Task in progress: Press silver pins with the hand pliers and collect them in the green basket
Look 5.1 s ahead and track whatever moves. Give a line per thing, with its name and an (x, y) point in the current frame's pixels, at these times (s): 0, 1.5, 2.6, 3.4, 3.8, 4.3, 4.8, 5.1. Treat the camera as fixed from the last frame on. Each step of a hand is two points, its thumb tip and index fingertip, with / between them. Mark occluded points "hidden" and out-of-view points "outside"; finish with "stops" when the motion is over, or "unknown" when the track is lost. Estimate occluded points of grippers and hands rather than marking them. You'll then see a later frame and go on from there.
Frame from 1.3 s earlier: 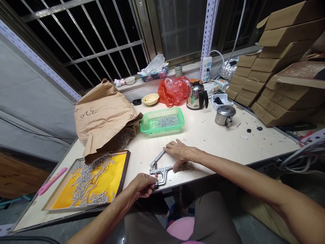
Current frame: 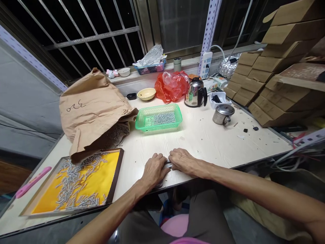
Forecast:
silver hand pliers: (168, 165) (158, 173) (157, 175) (157, 175) (158, 174) (158, 174) (169, 169) (169, 170)
small silver pin: hidden hidden (136, 184) (150, 184) (150, 185) (150, 184) hidden hidden
right hand: (172, 167)/(173, 163) (143, 185)/(145, 189) (168, 177)/(168, 178) (169, 177)/(170, 176) (172, 181)/(163, 154) (171, 178)/(170, 165) (174, 178)/(173, 164) (173, 173)/(174, 171)

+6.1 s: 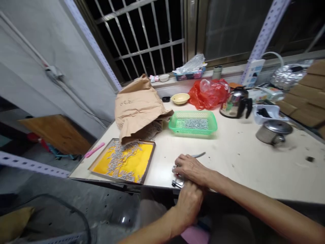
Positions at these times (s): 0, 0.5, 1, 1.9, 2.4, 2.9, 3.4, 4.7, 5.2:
silver hand pliers: (183, 175) (178, 177) (183, 169) (188, 170) (189, 169) (187, 169) (196, 167) (184, 169) (188, 171)
left hand: (205, 195)/(211, 186) (130, 163)/(134, 161) (132, 154)/(133, 155) (186, 176)/(178, 180) (186, 179)/(178, 181) (186, 178)/(177, 182) (196, 171)/(198, 162) (210, 186)/(212, 178) (216, 201)/(212, 180)
right hand: (181, 172)/(180, 174) (176, 165)/(173, 167) (193, 145)/(189, 142) (200, 173)/(202, 174) (200, 174)/(199, 165) (198, 175)/(198, 160) (200, 173)/(199, 165) (196, 154)/(197, 154) (170, 177)/(172, 179)

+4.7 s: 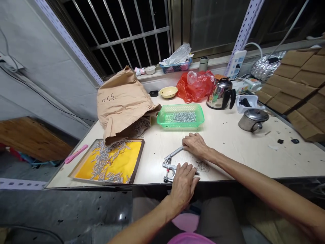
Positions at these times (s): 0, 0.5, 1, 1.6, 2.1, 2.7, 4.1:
silver hand pliers: (173, 165) (176, 166) (173, 173) (174, 169) (175, 167) (175, 166) (171, 164)
left hand: (197, 178)/(199, 170) (204, 191)/(199, 172) (127, 176)/(127, 181) (123, 180)/(125, 182) (165, 171)/(165, 174) (170, 173)/(164, 178) (174, 174)/(163, 177)
right hand: (184, 148)/(185, 148) (159, 174)/(162, 176) (167, 120)/(168, 118) (189, 170)/(187, 171) (190, 171)/(189, 173) (190, 171)/(189, 173) (185, 170)/(178, 143)

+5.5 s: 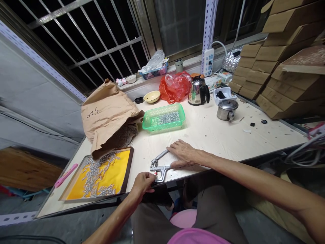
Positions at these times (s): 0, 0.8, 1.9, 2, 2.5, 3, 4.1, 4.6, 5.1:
silver hand pliers: (161, 167) (162, 167) (170, 162) (170, 162) (160, 166) (159, 172) (156, 170) (161, 168) (161, 168)
left hand: (158, 176)/(154, 180) (157, 175)/(153, 180) (170, 166)/(170, 164) (170, 165)/(169, 166) (172, 174)/(176, 166) (178, 183)/(180, 180) (117, 161)/(119, 163) (153, 172)/(150, 178) (158, 174)/(148, 184)
right hand: (171, 166)/(169, 151) (171, 158)/(173, 152) (172, 166)/(173, 162) (171, 165)/(173, 163) (173, 156)/(173, 156) (153, 178)/(154, 179) (164, 172)/(162, 167) (173, 171)/(173, 172) (175, 171)/(175, 172)

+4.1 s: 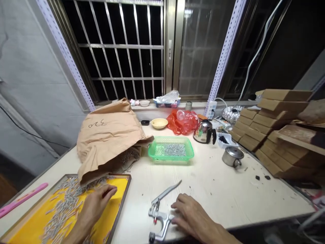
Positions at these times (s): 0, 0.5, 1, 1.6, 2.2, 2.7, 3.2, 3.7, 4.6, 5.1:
silver hand pliers: (164, 214) (171, 213) (173, 213) (172, 214) (171, 211) (173, 213) (187, 209) (186, 201) (168, 223) (164, 233)
left hand: (118, 189)/(117, 192) (161, 217)/(154, 226) (168, 221)/(152, 235) (167, 225)/(153, 235) (167, 225)/(153, 234) (160, 218)/(153, 230) (179, 220)/(182, 194) (183, 202)/(180, 204) outside/(203, 239) (74, 226)/(81, 222)
right hand: (175, 219)/(172, 211) (184, 220)/(184, 221) (185, 220)/(185, 222) (186, 220)/(186, 223) (182, 222)/(176, 191) (183, 218)/(182, 206) (191, 226)/(187, 202) (185, 202)/(186, 201) (163, 218)/(161, 220) (156, 196)/(152, 199)

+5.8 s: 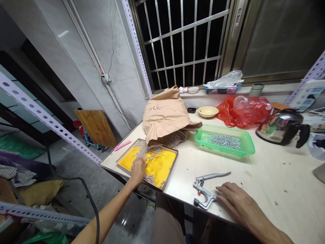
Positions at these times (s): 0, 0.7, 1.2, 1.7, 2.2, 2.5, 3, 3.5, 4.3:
silver hand pliers: (208, 192) (217, 189) (220, 189) (223, 190) (220, 188) (221, 188) (236, 193) (240, 190) (220, 185)
small silver pin: hidden (197, 187) (204, 191) (202, 193) (202, 192) (202, 192) hidden hidden hidden
left hand: (146, 164)/(145, 163) (203, 186)/(196, 188) (209, 190)/(200, 195) (205, 192)/(197, 194) (209, 194)/(197, 195) (209, 192)/(196, 195) (222, 198)/(230, 183) (227, 196)/(227, 184) (232, 203)/(237, 198)
right hand: (221, 196)/(217, 193) (222, 197)/(219, 194) (221, 197)/(221, 196) (222, 201)/(220, 181) (224, 202)/(220, 172) (223, 201)/(224, 182) (224, 201)/(225, 183) (235, 201)/(235, 191) (233, 194)/(232, 184)

